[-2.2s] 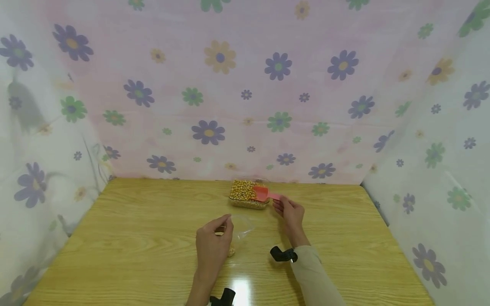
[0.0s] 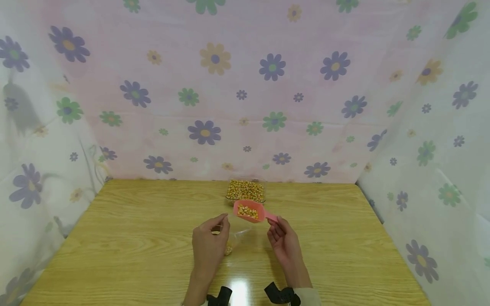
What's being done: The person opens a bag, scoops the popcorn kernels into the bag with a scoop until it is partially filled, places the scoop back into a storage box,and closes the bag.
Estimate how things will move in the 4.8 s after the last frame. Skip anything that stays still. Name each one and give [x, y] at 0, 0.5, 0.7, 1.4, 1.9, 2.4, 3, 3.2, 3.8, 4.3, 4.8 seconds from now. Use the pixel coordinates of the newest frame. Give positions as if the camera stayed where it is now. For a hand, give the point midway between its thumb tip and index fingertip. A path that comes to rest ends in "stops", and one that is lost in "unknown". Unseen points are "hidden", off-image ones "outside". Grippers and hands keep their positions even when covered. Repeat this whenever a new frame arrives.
pink plastic scoop: [253, 212] [251, 214] [247, 217] [243, 218] [246, 217] [244, 220] stops

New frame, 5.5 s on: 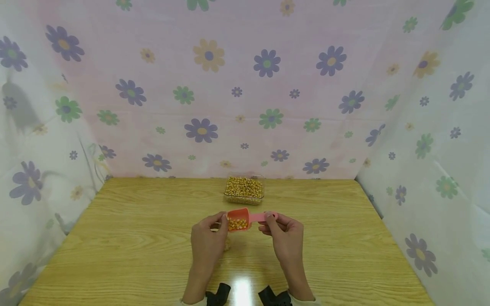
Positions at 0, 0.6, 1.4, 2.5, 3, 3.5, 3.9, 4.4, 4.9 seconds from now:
pink plastic scoop: [243, 219] [243, 220] [244, 220] [258, 211] [265, 190] [255, 191] stops
right hand: [261, 213] [259, 214] [259, 215] [272, 208] [280, 186] [267, 185] [263, 186] [267, 187] [269, 192]

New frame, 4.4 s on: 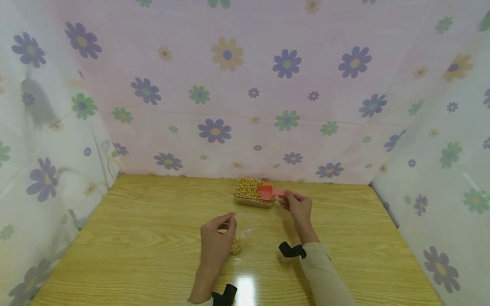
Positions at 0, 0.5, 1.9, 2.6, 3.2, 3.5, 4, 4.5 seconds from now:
pink plastic scoop: [269, 193] [268, 193] [263, 201] [261, 225] [256, 230] stops
small clear plastic bag: [242, 235] [242, 234] [244, 236] [241, 241] [238, 246] stops
right hand: [280, 190] [281, 195] [282, 208] [284, 229] [279, 233] [277, 233] stops

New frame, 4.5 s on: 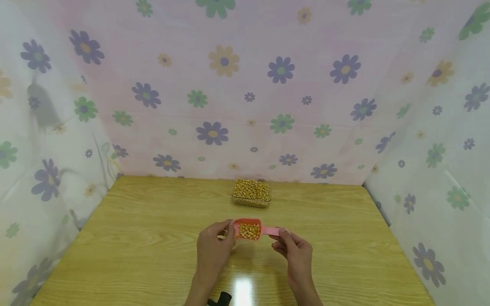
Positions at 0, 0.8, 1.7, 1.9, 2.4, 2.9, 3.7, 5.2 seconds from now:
right hand: [273, 228] [270, 226] [267, 225] [266, 226] [265, 226] [263, 224] [256, 220] [249, 228]

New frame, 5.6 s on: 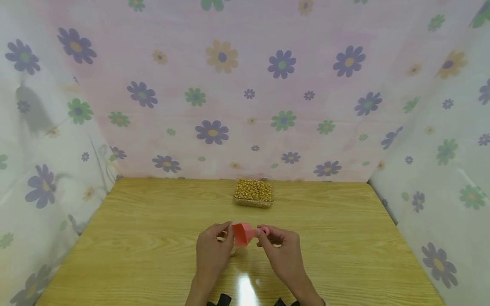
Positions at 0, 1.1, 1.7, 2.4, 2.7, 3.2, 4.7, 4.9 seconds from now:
pink plastic scoop: [245, 234] [246, 231] [260, 214] [277, 190] [275, 189] [266, 190] [261, 188] [261, 187]
small clear plastic bag: [234, 248] [233, 247] [237, 241] [240, 239] stops
right hand: [249, 231] [252, 229] [273, 213] [285, 192] [279, 190] [274, 187] [278, 192] [278, 192]

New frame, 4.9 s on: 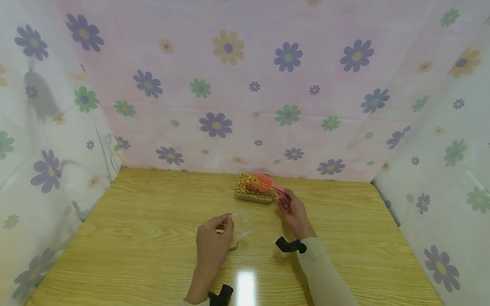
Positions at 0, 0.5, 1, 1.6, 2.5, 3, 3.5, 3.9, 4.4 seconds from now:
pink plastic scoop: [263, 183] [259, 180] [262, 186] [251, 197] [253, 221] [253, 225] stops
small clear plastic bag: [240, 231] [240, 231] [240, 232] [238, 232] [236, 238] stops
right hand: [280, 188] [278, 186] [280, 192] [271, 205] [276, 223] [275, 225] [275, 223] stops

